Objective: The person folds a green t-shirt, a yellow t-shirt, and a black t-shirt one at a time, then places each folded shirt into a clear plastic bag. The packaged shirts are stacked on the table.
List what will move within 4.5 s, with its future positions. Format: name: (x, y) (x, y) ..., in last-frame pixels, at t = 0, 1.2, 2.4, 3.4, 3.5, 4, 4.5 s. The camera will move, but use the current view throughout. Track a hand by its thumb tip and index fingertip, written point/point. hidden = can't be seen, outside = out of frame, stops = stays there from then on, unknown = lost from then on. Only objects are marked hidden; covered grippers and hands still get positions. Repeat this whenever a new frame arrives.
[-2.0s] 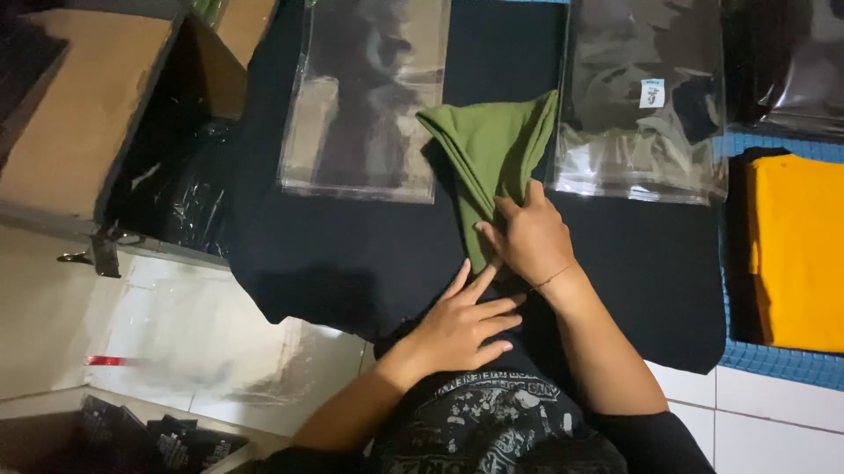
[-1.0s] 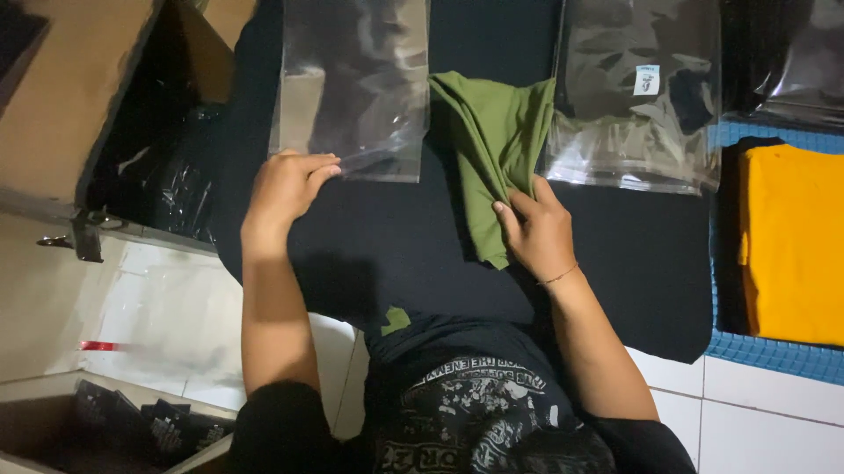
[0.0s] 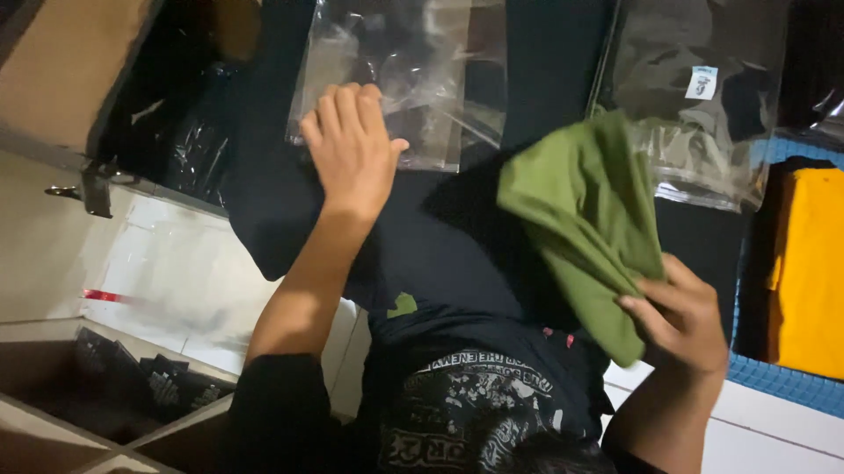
green t-shirt: (591, 221) (530, 174) (541, 151) (500, 124) (493, 128) (489, 148) (490, 131)
clear plastic bag: (406, 72) (477, 63) (480, 121) (513, 157) (518, 162) (498, 155) (542, 169)
left hand: (408, 144)/(370, 96) (471, 148)/(488, 136) (378, 156)/(420, 137) (464, 190)/(514, 185) (464, 181)/(520, 179) (433, 168)/(470, 144) (443, 176)/(453, 195)
right hand: (626, 300)/(623, 285) (557, 242)/(553, 235) (568, 243)/(560, 239) (543, 201)/(537, 192) (534, 197)/(529, 190) (540, 222)/(530, 209) (542, 193)/(537, 184)

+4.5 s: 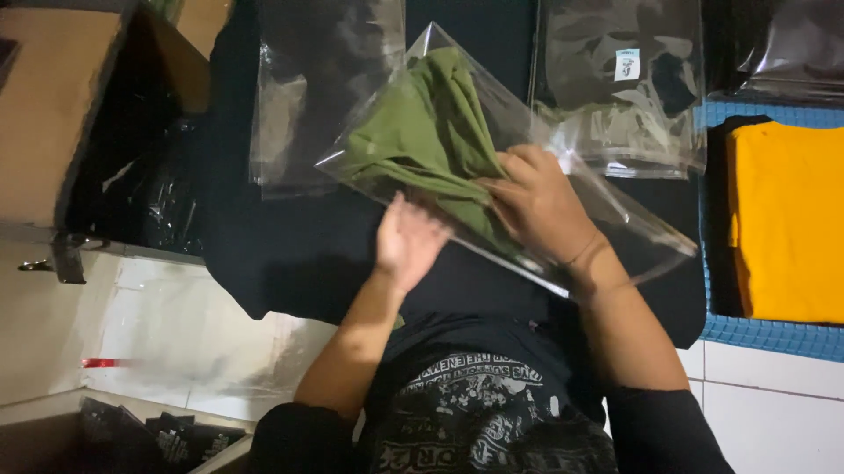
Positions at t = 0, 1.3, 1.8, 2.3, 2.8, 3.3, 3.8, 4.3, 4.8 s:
green t-shirt: (429, 145) (477, 156) (477, 152) (466, 158) (462, 146) (474, 141) (460, 146) (446, 138) (443, 135)
clear plastic bag: (488, 171) (512, 160) (508, 155) (501, 157) (493, 150) (498, 158) (493, 166) (478, 149) (471, 145)
left hand: (400, 193)/(413, 209) (403, 143)/(410, 121) (400, 144)/(406, 119) (402, 141)/(407, 111) (388, 128)/(395, 111) (390, 134)/(400, 112) (350, 123)/(347, 134) (343, 131)/(350, 138) (329, 128)/(343, 126)
right hand: (489, 194)/(482, 187) (481, 181)/(473, 130) (438, 175)/(433, 110) (422, 180)/(438, 134) (413, 157)/(412, 90) (470, 185)/(489, 124) (464, 192)/(444, 168) (405, 161)/(393, 129) (394, 138)/(388, 141)

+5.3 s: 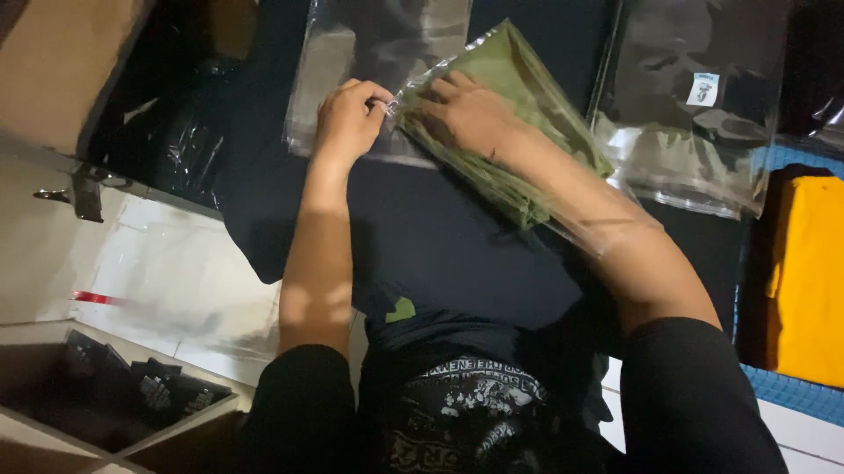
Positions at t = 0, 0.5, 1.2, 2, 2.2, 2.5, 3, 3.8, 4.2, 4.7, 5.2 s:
green t-shirt: (504, 124) (504, 122) (495, 130) (492, 123) (497, 136) (503, 142) (498, 141) (489, 143) (487, 139) stops
clear plastic bag: (525, 137) (520, 141) (508, 150) (505, 152) (511, 168) (527, 177) (519, 175) (511, 175) (507, 169) (504, 158) (505, 168)
left hand: (379, 103)/(390, 102) (366, 103)/(372, 102) (373, 102)/(383, 99) (379, 101)/(391, 109) (381, 102)/(378, 115) (389, 73)/(393, 109) (389, 81)/(389, 106) (351, 96)/(364, 101) (351, 96)/(365, 105) (357, 100)/(369, 105) (364, 101)/(373, 107)
right hand: (448, 121)/(414, 100) (428, 115)/(405, 112) (429, 108)/(402, 88) (405, 105)/(389, 79) (411, 120)/(392, 88) (431, 133)/(413, 94) (450, 159)/(442, 119) (421, 157)/(402, 118) (404, 147)/(386, 117) (420, 134)/(377, 114) (391, 140)/(374, 108)

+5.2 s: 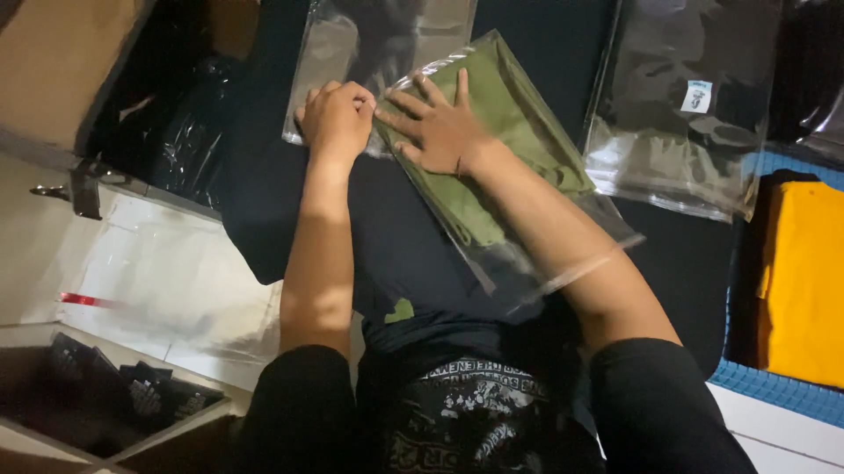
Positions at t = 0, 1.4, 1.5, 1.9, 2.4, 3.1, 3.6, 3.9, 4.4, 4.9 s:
green t-shirt: (481, 140) (497, 143) (498, 143) (507, 149) (501, 134) (498, 136) (489, 134) (490, 132) (488, 122) (494, 117)
clear plastic bag: (504, 171) (510, 170) (512, 170) (521, 176) (510, 157) (510, 159) (493, 156) (495, 155) (491, 151) (494, 146)
left hand: (365, 102)/(373, 109) (413, 115)/(410, 92) (416, 119)/(410, 89) (421, 125)/(413, 90) (447, 125)/(434, 78) (444, 158)/(430, 87) (434, 143)/(416, 107) (463, 288)/(437, 203) (438, 264)/(447, 222) (439, 214)/(426, 210)
right hand: (392, 142)/(375, 110) (443, 204)/(454, 134) (446, 214)/(461, 134) (477, 234)/(507, 147) (458, 196)/(505, 121) (471, 220)/(496, 147) (464, 275)/(462, 216) (457, 278)/(452, 219) (459, 251)/(452, 194) (537, 309)/(530, 305)

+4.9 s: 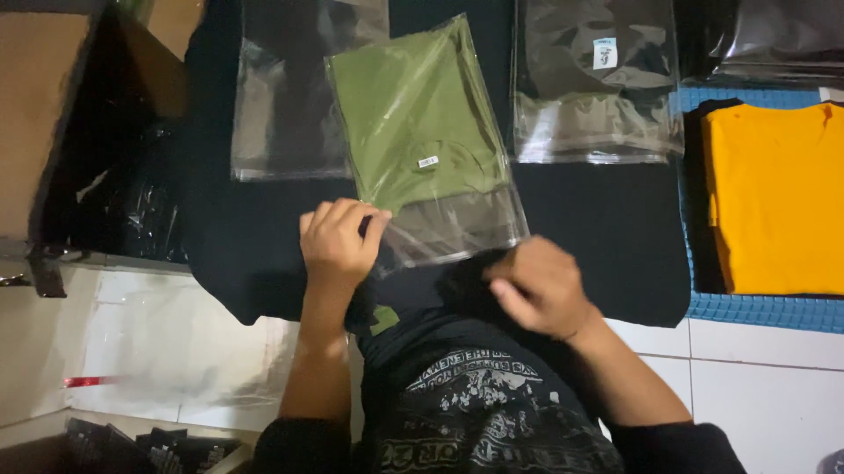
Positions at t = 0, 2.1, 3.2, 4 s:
green t-shirt: (415, 116) (589, 39) (597, 33) (597, 33)
clear plastic bag: (426, 142) (589, 74) (600, 65) (600, 65)
left hand: (387, 217)/(376, 216) (535, 31)/outside (573, 30)/outside (677, 260)/(681, 245)
right hand: (488, 283)/(482, 281) (629, 17)/(654, 35) (657, 89)/(700, 59) (834, 263)/outside

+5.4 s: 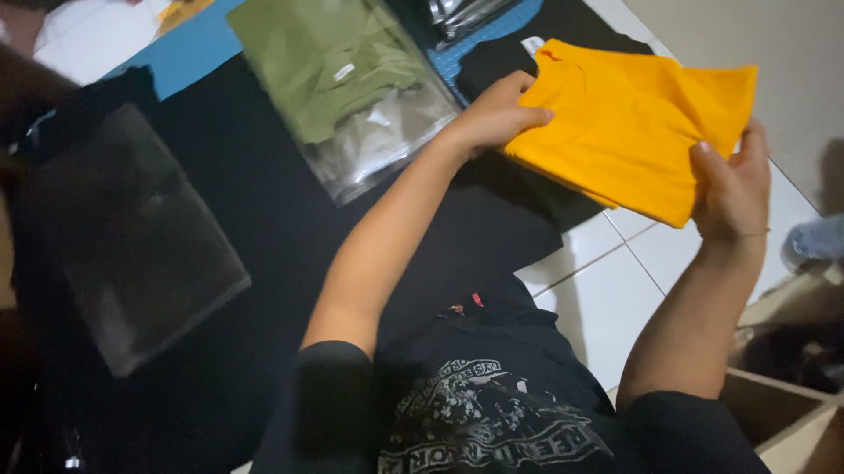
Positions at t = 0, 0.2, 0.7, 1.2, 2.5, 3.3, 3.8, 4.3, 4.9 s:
yellow t-shirt: (630, 129) (549, 123) (285, 225) (297, 258) (290, 257) stops
left hand: (546, 116)/(539, 99) (458, 156)/(460, 120) (279, 318)/(243, 283) (359, 363)/(371, 332) (279, 328)/(284, 333) (268, 320)/(267, 342) (232, 302)/(227, 307) (225, 300)/(210, 295) (231, 303)/(238, 319)
right hand: (695, 145)/(716, 112) (619, 124)/(635, 71) (292, 172)/(253, 141) (235, 200)/(211, 185) (332, 230)/(332, 202) (359, 224)/(361, 213) (324, 211)/(325, 202) (305, 210)/(299, 199) (307, 212)/(297, 208)

